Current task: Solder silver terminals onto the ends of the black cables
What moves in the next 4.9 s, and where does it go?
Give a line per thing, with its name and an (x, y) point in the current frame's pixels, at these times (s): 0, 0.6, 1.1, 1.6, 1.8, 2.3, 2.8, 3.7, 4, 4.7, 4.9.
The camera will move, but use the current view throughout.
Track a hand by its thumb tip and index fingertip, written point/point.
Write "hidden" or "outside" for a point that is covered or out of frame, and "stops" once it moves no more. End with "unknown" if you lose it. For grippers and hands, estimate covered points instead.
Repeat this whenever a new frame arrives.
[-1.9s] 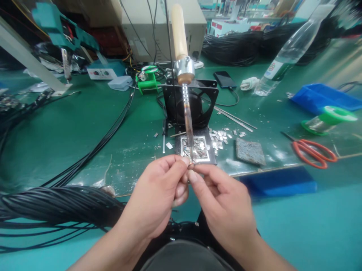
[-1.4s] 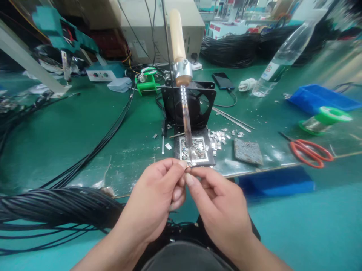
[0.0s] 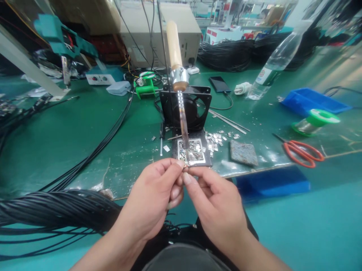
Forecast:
orange-handled scissors: (299, 151) (299, 151) (299, 151) (300, 157) (315, 164) (264, 210) (217, 252) outside outside outside outside
black cable end with silver terminal: (185, 169) (189, 176) (184, 181) (185, 195) (182, 194) (190, 204) (185, 206) (195, 235) (197, 239) (197, 235) (196, 232)
thin piece of solder wire: hidden hidden hidden hidden hidden hidden hidden (225, 217) (226, 217) (228, 214) (236, 220)
left hand: (187, 160)/(184, 178) (190, 169)/(183, 190) (183, 175)/(176, 197) (183, 185)/(175, 212) (181, 185)/(177, 211) (190, 211)/(192, 214) (187, 208)/(190, 228) (198, 241)/(194, 246) (200, 243)/(196, 245) (200, 240)/(195, 239) (197, 237)/(193, 237)
right hand: (186, 177)/(180, 175) (211, 174)/(207, 173) unknown

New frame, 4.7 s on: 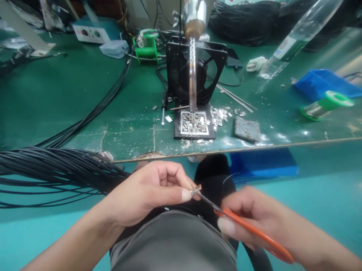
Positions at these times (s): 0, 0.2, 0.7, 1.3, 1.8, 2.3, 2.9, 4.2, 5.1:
orange-handled scissors: (240, 221) (241, 220) (248, 219) (248, 219) (249, 218) (246, 215) (242, 216) (295, 130) (313, 125)
grey square cleaning pad: (247, 129) (247, 129) (247, 129) (247, 129) (247, 129) (247, 129) (247, 129) (247, 129) (196, 151)
black cable end with silver terminal: (195, 192) (195, 190) (196, 189) (197, 188) (197, 187) (197, 184) (197, 183) (187, 176) (183, 160)
thin piece of solder wire: (225, 179) (232, 183) hidden hidden hidden hidden hidden hidden hidden
left hand: (198, 196)/(193, 195) (195, 194)/(191, 193) (198, 192)/(192, 193) (199, 192)/(194, 191) (201, 190)/(195, 188) (199, 190)/(193, 188) (199, 188)/(193, 187) (184, 174)/(179, 192) (179, 160)/(179, 178)
right hand: (214, 236)/(246, 239) (213, 236)/(247, 235) (212, 233)/(245, 233) (212, 232)/(242, 232) (211, 229)/(242, 230) (209, 222)/(242, 226) (208, 224)/(240, 227) (292, 128)/(298, 130) (203, 143)/(204, 155)

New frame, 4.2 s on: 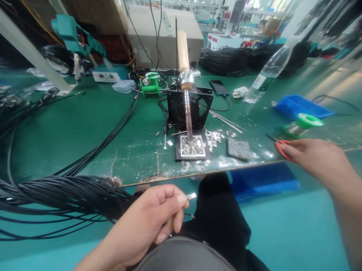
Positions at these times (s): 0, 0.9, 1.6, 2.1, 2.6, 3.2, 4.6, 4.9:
grey square cleaning pad: (239, 149) (197, 174) (192, 168) (237, 149) stops
black cable end with silver terminal: (191, 196) (186, 182) (189, 186) (188, 188) (194, 197) (194, 198) (194, 194) (195, 193)
left hand: (188, 195)/(184, 213) (183, 182)/(184, 199) (187, 191)/(190, 202) (185, 183)/(186, 204) (192, 192)/(190, 216) (192, 193)/(187, 218) (195, 193)/(194, 204) (195, 192)/(194, 203)
right hand: (281, 146)/(288, 147) (202, 165)/(204, 176) (200, 163)/(195, 167) (250, 142)/(250, 143) (206, 199)/(192, 198) (214, 205)/(196, 203) (196, 186)/(200, 202) (196, 186)/(200, 202)

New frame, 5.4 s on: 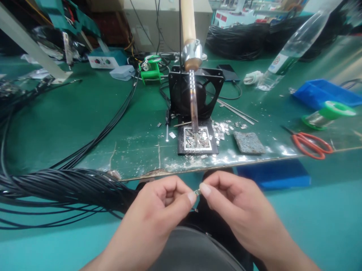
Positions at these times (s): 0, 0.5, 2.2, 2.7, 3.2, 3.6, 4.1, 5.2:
black cable end with silver terminal: (198, 192) (199, 188) (198, 166) (195, 156) (197, 151) (196, 150) stops
left hand: (196, 191)/(190, 209) (197, 187)/(192, 201) (200, 162)/(193, 175) (200, 153)/(191, 164) (198, 155)/(189, 160) (199, 149)/(186, 158) (197, 148)/(190, 156) (197, 146)/(187, 155)

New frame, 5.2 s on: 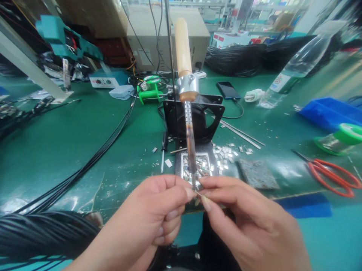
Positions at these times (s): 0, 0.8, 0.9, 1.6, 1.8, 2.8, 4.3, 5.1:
black cable end with silver terminal: (196, 192) (197, 194) (197, 198) (204, 241) (205, 249) (208, 256) (209, 250) (206, 253)
thin piece of solder wire: (200, 195) (204, 194) (208, 192) hidden hidden hidden hidden hidden
left hand: (197, 190)/(185, 203) (196, 195)/(187, 208) (197, 199)/(188, 212) (207, 250)/(200, 260) (211, 259)/(203, 265) (208, 247)/outside (174, 262)/(213, 267) (186, 258)/(207, 270)
right hand: (209, 197)/(201, 201) (214, 200)/(209, 207) (215, 197)/(213, 205) (207, 218)/(218, 247) (205, 221)/(216, 246) (211, 238)/(225, 265) (206, 233)/(218, 256) (206, 231)/(216, 254)

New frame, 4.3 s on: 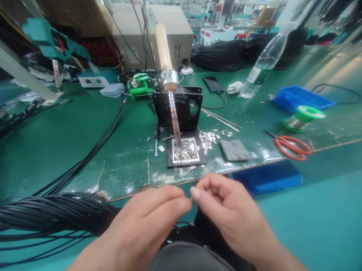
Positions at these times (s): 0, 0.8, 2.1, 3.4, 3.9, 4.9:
black cable end with silver terminal: (192, 199) (190, 202) (190, 205) (188, 206) (190, 207) (189, 204)
left hand: (168, 213)/(194, 208) (176, 208)/(190, 211) (182, 200)/(182, 219) (189, 205)/(189, 220) (190, 207)/(188, 224) (187, 203)/(186, 219)
right hand: (189, 188)/(198, 203) (189, 187)/(198, 203) (190, 189)/(199, 206) (195, 207)/(192, 211) (208, 209)/(195, 213) (201, 193)/(198, 197)

